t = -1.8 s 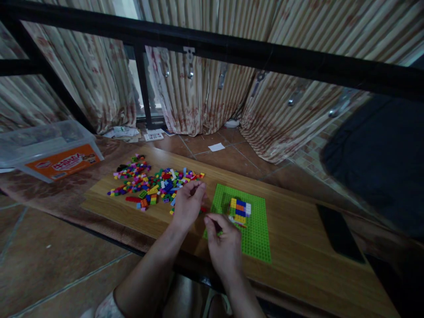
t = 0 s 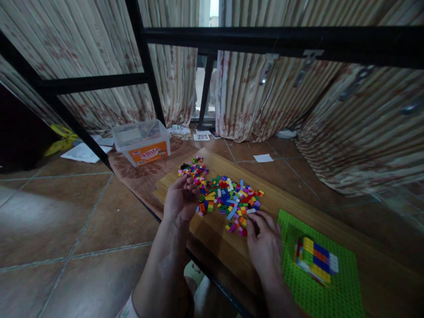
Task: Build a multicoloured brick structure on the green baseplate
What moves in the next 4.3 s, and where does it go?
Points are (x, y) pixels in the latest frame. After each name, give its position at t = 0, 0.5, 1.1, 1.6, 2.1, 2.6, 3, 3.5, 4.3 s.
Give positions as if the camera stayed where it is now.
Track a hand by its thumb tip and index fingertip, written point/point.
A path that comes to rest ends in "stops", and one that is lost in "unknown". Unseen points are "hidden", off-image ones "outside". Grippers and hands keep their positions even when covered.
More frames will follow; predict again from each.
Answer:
small white brick: (251, 211) (219, 206) (215, 200) (231, 206) (301, 239) (319, 261) (303, 259) (305, 261) (302, 262)
left hand: (190, 177)/(188, 176) (184, 177)/(182, 175) (182, 176)/(180, 174) (193, 177)/(192, 174) (275, 221)/(274, 221) (300, 257)/(303, 260) (300, 260)/(308, 264) (304, 266)/(314, 268) (284, 235)/(291, 236)
right hand: (250, 221)/(247, 215) (222, 208)/(216, 202) (218, 203)/(214, 202) (231, 209)/(229, 211) (306, 245)/(298, 238) (335, 272)/(320, 264) (315, 265)/(305, 265) (315, 263)/(310, 268) (352, 264)/(341, 262)

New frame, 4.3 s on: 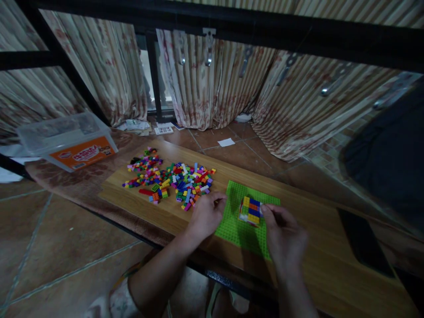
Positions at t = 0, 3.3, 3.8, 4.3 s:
left hand: (226, 201)/(232, 200) (199, 187)/(208, 189) (218, 201)/(224, 199) (233, 223)/(240, 214)

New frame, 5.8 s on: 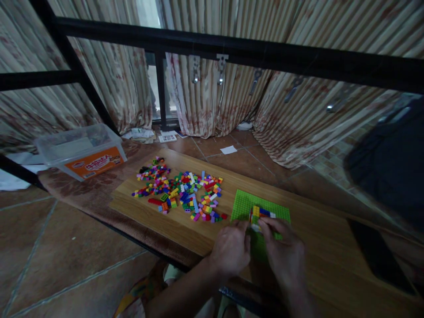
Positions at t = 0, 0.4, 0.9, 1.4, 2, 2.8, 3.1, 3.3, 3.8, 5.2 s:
left hand: (248, 238)/(252, 227) (238, 224)/(242, 226) (227, 215)/(230, 218) (229, 216)/(232, 220) (226, 215)/(229, 219) (227, 212)/(235, 207) (239, 218)/(248, 209) (231, 214)/(242, 208) (188, 186)/(188, 182) (154, 178)/(154, 174)
right hand: (261, 223)/(259, 223) (241, 219)/(237, 218) (232, 217)/(222, 215) (234, 217)/(225, 216) (230, 216)/(222, 213) (232, 216)/(228, 213) (219, 215)/(208, 204) (197, 207)/(195, 195) (184, 199)/(183, 189) (193, 200)/(190, 191)

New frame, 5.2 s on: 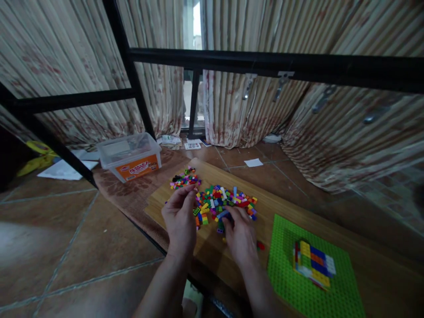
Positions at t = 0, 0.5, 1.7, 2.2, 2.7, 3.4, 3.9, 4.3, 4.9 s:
blue brick: (223, 215) (261, 216) (376, 269) (364, 265) (256, 238) (253, 234) (253, 234) hidden hidden
red brick: hidden hidden hidden hidden hidden (224, 200) (310, 263) (361, 283) (332, 279)
left hand: (196, 192)/(195, 188) (166, 190)/(165, 185) (251, 218)/(250, 214) (290, 251)/(294, 247) (203, 194)/(206, 189) (234, 202)/(234, 202) (323, 266)/(307, 262) (297, 254)/(298, 253) (301, 262)/(303, 256)
right hand: (227, 218)/(223, 207) (269, 211)/(262, 210) (373, 268)/(384, 272) (368, 266)/(366, 263) (262, 243)/(256, 237) (266, 237)/(260, 226) (313, 273)/(304, 259) (366, 290)/(359, 279) (338, 289)/(328, 272)

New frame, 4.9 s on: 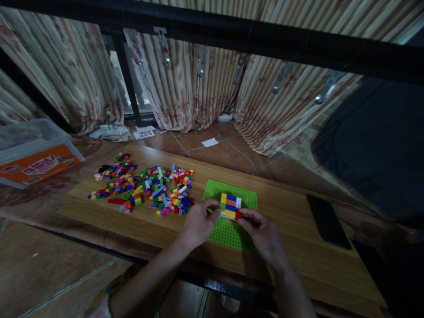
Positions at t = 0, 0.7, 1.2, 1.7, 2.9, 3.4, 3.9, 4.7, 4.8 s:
left hand: (218, 211)/(221, 206) (219, 212)/(222, 209) (221, 214)/(222, 214) (220, 215)/(222, 211) (209, 212)/(218, 209) (170, 192)/(178, 191) (162, 199)/(170, 199) (165, 200)/(169, 201) (166, 198)/(169, 200)
right hand: (239, 219)/(237, 211) (238, 218)/(237, 211) (239, 216)/(233, 211) (255, 210)/(255, 208) (245, 207)/(244, 219) (263, 202)/(261, 206) (254, 199)/(252, 200) (237, 197)/(236, 198) (238, 197)/(237, 198)

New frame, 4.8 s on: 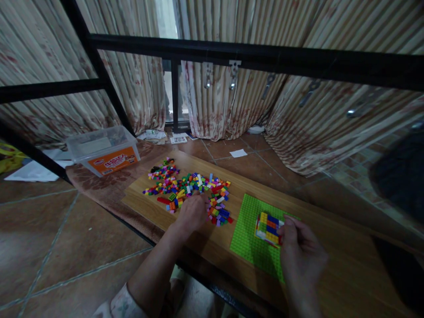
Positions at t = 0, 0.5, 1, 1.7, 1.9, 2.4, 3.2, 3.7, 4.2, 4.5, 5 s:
small pale lilac brick: hidden (247, 216) (267, 229) (282, 231) (282, 230) (281, 230) (281, 231) (281, 230) (281, 230) hidden hidden
left hand: (205, 204)/(208, 207) (245, 217)/(248, 219) (267, 231)/(272, 233) (257, 238)/(259, 225) (257, 240)/(260, 227) (258, 241)/(260, 228) (259, 243)/(261, 230) (250, 233)/(256, 219) (260, 244)/(267, 220) (247, 225)/(252, 207) (240, 213)/(241, 199)
right hand: (288, 221)/(283, 220) (294, 223)/(289, 222) (272, 232)/(270, 229) (285, 232)/(284, 233) (285, 232)/(283, 232) (283, 230)/(281, 230) (281, 229)/(283, 232) (321, 230)/(317, 233) (306, 222)/(293, 220) (273, 221)/(283, 207) (248, 224)/(268, 210)

